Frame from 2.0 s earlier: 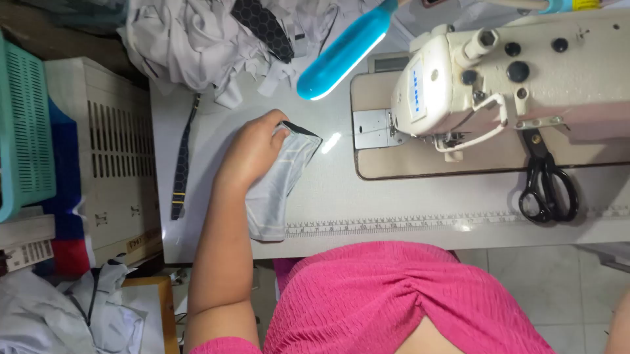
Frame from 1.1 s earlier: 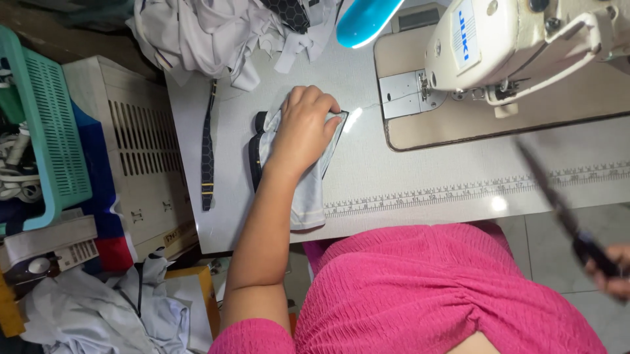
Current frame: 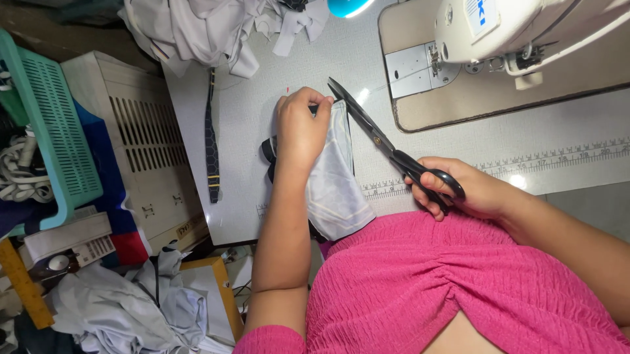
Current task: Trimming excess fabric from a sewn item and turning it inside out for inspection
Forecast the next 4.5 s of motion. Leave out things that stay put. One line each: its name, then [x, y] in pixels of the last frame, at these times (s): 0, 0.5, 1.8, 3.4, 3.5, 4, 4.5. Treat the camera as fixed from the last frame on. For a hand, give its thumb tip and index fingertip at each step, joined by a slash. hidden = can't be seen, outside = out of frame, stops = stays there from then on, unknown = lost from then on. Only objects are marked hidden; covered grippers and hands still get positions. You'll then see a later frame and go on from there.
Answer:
black tailor's scissors: [400, 158] [395, 154] hidden [592, 29] [596, 32] [605, 43] [605, 43]
black and yellow hexagon-print sewn pouch with pale inside: [329, 175] [332, 175] [296, 160] [296, 160] [296, 160] [303, 143] [339, 143]

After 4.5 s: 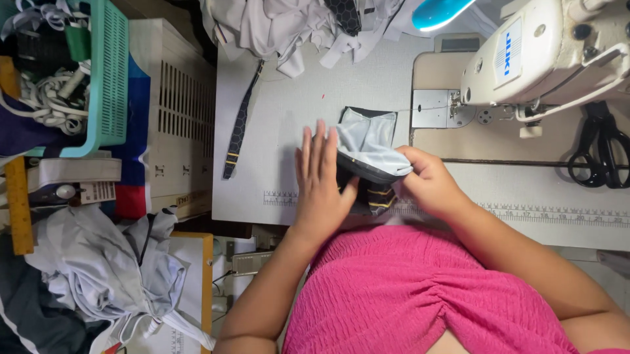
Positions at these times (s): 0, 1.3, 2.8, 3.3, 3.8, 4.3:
black and yellow hexagon-print sewn pouch with pale inside: [369, 155] [407, 173] [443, 193] [446, 200] [448, 216] [441, 232]
left hand: [354, 180]/[334, 129] [384, 144]/[379, 135] [423, 170]/[408, 170] [433, 182]/[420, 160] [449, 181]/[445, 169] [429, 196]/[435, 200]
right hand: [396, 173]/[386, 171] [430, 159]/[431, 160] [457, 193]/[484, 163] [447, 191]/[460, 181] [461, 189]/[465, 189] [480, 190]/[480, 170]

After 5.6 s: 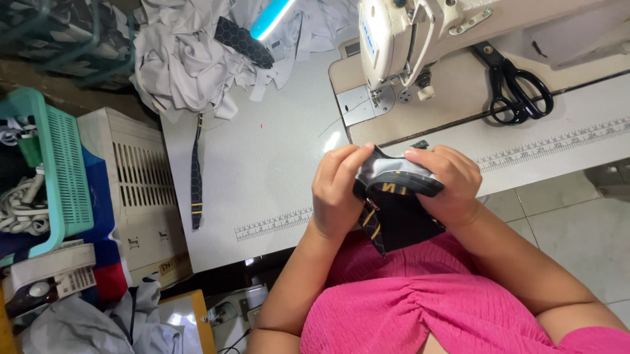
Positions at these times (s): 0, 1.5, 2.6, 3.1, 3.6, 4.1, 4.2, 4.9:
black and yellow hexagon-print sewn pouch with pale inside: [396, 197] [410, 200] [393, 194] [382, 168] [379, 161] [385, 149] [384, 153] [386, 188]
left hand: [370, 157]/[369, 145] [390, 199]/[386, 178] [368, 191]/[349, 171] [397, 193]/[369, 161] [396, 198]/[362, 148] [375, 197]/[395, 171] [383, 204]/[402, 181] [354, 203]/[364, 190]
right hand: [403, 163]/[406, 153] [410, 160]/[413, 154] [405, 173]/[419, 166] [391, 165]/[397, 155] [398, 153]/[390, 159] [407, 144]/[402, 136] [407, 144]/[401, 139] [418, 153]/[401, 157]

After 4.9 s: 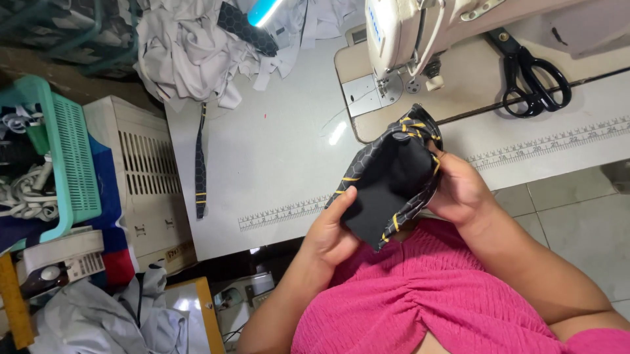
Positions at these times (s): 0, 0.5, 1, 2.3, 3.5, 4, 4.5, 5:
black and yellow hexagon-print sewn pouch with pale inside: [390, 179] [403, 197] [402, 184] [387, 202] [382, 194] [383, 189] [392, 187] [384, 173]
left hand: [356, 194]/[367, 180] [360, 192]/[374, 186] [365, 221]/[373, 199] [340, 211]/[359, 200] [339, 203]/[358, 190] [363, 229]/[369, 203] [353, 207]/[370, 193] [344, 194]/[356, 178]
right hand: [424, 142]/[406, 147] [483, 193]/[420, 186] [438, 140]/[433, 146] [435, 173]/[419, 169] [429, 169]/[403, 166] [432, 180]/[410, 172] [435, 171]/[414, 161] [401, 204]/[394, 176]

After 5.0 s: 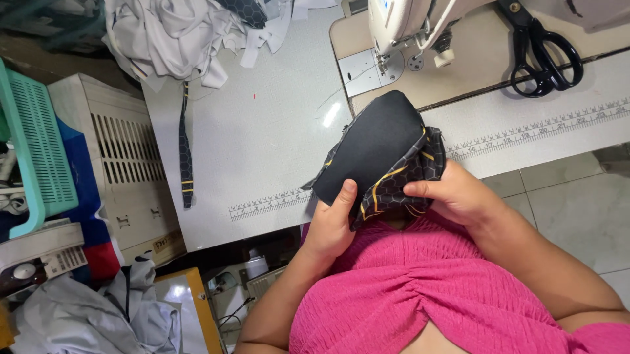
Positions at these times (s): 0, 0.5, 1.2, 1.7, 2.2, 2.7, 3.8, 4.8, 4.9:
black and yellow hexagon-print sewn pouch with pale inside: [382, 157] [377, 155] [375, 186] [365, 182] [345, 150] [339, 159] [390, 191] [402, 194] [400, 194]
left hand: [340, 181]/[353, 163] [331, 183]/[341, 162] [348, 214]/[359, 193] [359, 216]/[371, 201] [330, 228]/[314, 209] [293, 180]/[292, 193] [384, 166]/[386, 154] [397, 160]/[389, 168] [389, 157]/[381, 173]
right hand: [400, 190]/[393, 160] [416, 178]/[414, 155] [452, 120]/[429, 161] [417, 182]/[400, 152] [449, 140]/[446, 125] [419, 146]/[404, 138] [394, 164]/[408, 152] [406, 158]/[405, 158] [407, 166]/[405, 159]

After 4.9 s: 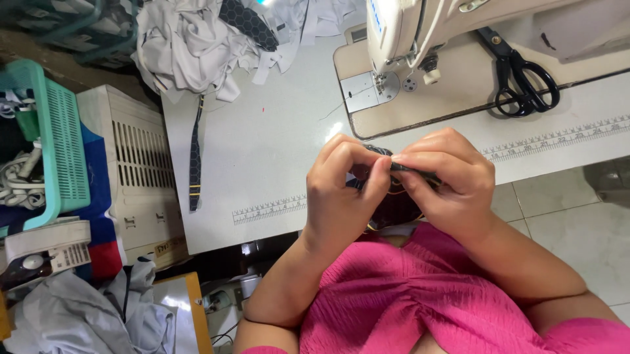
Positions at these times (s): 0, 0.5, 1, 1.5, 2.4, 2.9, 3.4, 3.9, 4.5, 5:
black and yellow hexagon-print sewn pouch with pale inside: [394, 192] [363, 140] [376, 173] [405, 141] [413, 161] [410, 174] [419, 152] [417, 174] [433, 150] [440, 181]
left hand: [383, 157]/[377, 169] [273, 136]/[276, 151] [378, 146]/[370, 148] [369, 218]/[339, 144] [372, 166]/[362, 142] [391, 196]/[370, 165] [405, 188]/[398, 174] [397, 196]/[389, 202] [384, 178]/[378, 168] [360, 158]/[364, 167]
right hand: [400, 167]/[398, 160] [457, 129]/[458, 123] [389, 167]/[382, 131] [457, 129]/[449, 116] [440, 137]/[441, 114] [425, 191]/[437, 149] [423, 164]/[463, 119] [441, 135]/[448, 153] [491, 116]/[494, 141] [473, 169]/[451, 137]

